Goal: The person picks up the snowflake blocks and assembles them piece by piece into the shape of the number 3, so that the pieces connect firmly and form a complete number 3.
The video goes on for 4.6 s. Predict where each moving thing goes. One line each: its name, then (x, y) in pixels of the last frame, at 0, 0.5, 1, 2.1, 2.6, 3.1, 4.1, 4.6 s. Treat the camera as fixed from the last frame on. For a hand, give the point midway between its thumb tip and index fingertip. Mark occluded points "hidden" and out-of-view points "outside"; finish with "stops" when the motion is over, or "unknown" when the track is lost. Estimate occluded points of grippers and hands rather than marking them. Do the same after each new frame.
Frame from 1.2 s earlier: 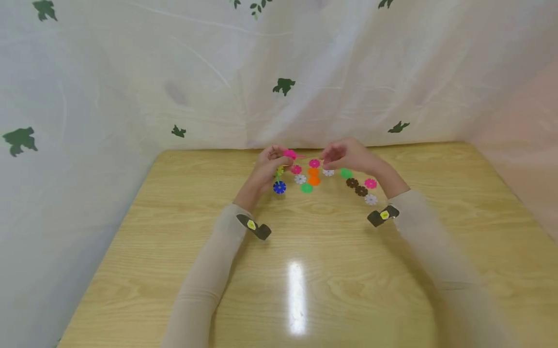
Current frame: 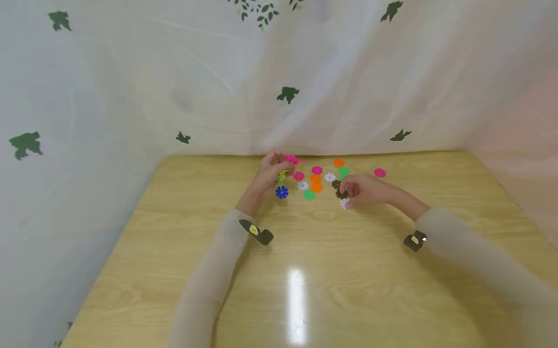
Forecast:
white snowflake block: (345, 203) (339, 202) (337, 200) (320, 160) (315, 160) (314, 162) stops
right hand: (345, 200) (337, 204) (337, 202) (322, 159) (318, 159) (316, 161) stops

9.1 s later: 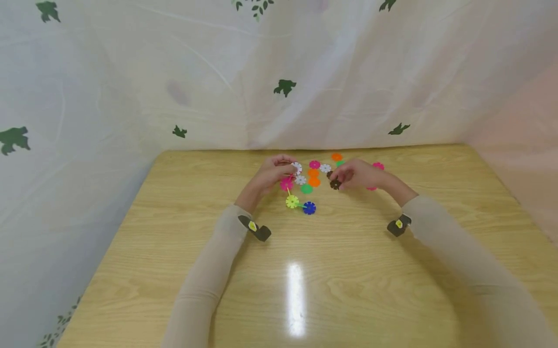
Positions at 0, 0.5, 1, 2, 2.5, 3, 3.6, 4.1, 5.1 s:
brown snowflake block: (335, 184) (336, 184) (336, 187) (313, 170) (308, 164) (306, 163) stops
right hand: (336, 185) (336, 185) (337, 187) (313, 169) (309, 163) (307, 163) (307, 164) (307, 163) (318, 163)

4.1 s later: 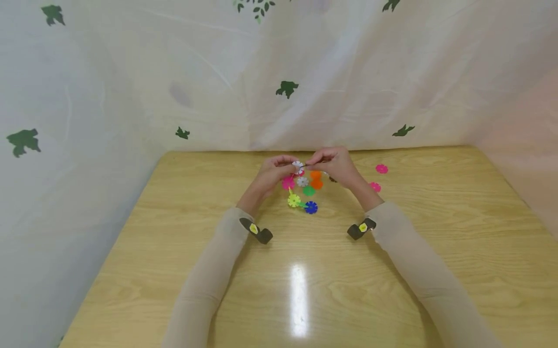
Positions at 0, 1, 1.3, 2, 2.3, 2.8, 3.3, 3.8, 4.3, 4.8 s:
brown snowflake block: (334, 178) (334, 178) (334, 178) (334, 176) (334, 178) (331, 181) (325, 187) (316, 166) (313, 159) (311, 161)
right hand: (308, 165) (320, 165) (331, 172) (333, 178) (332, 179) (329, 184) (325, 185) (317, 164) (316, 156) (314, 157)

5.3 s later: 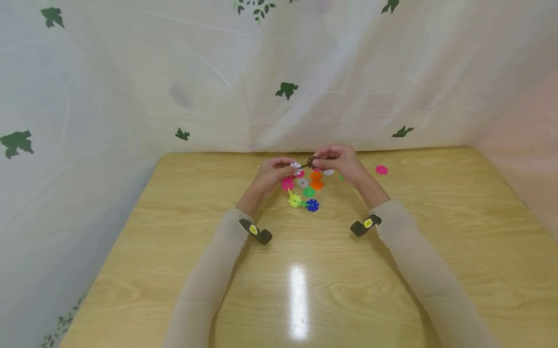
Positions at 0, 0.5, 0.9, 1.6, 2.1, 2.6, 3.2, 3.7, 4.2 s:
multicolored snowflake block chain: (295, 200) (296, 200) (300, 196) (311, 206) (312, 213) (311, 209) stops
white snowflake block: (296, 168) (296, 167) (296, 164) (296, 181) (292, 187) (289, 184) stops
brown snowflake block: (304, 165) (303, 164) (304, 161) (301, 173) (298, 178) (293, 176) stops
brown snowflake block: (312, 162) (311, 161) (311, 159) (308, 166) (303, 171) (298, 168) stops
orange snowflake block: (316, 185) (316, 185) (316, 185) (316, 185) (316, 185) (316, 185) (316, 185) (321, 187) (314, 169)
right hand: (315, 160) (314, 158) (315, 155) (311, 161) (304, 168) (312, 166) (317, 184) (322, 187) (314, 167)

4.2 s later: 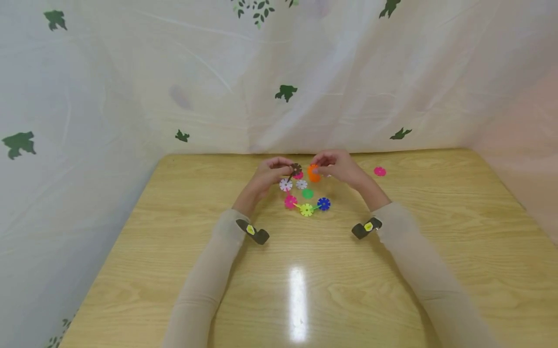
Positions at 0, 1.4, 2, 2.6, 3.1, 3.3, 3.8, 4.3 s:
right hand: (313, 168) (309, 167) (310, 166) (310, 167) (308, 168) (307, 168) (308, 168) (313, 183)

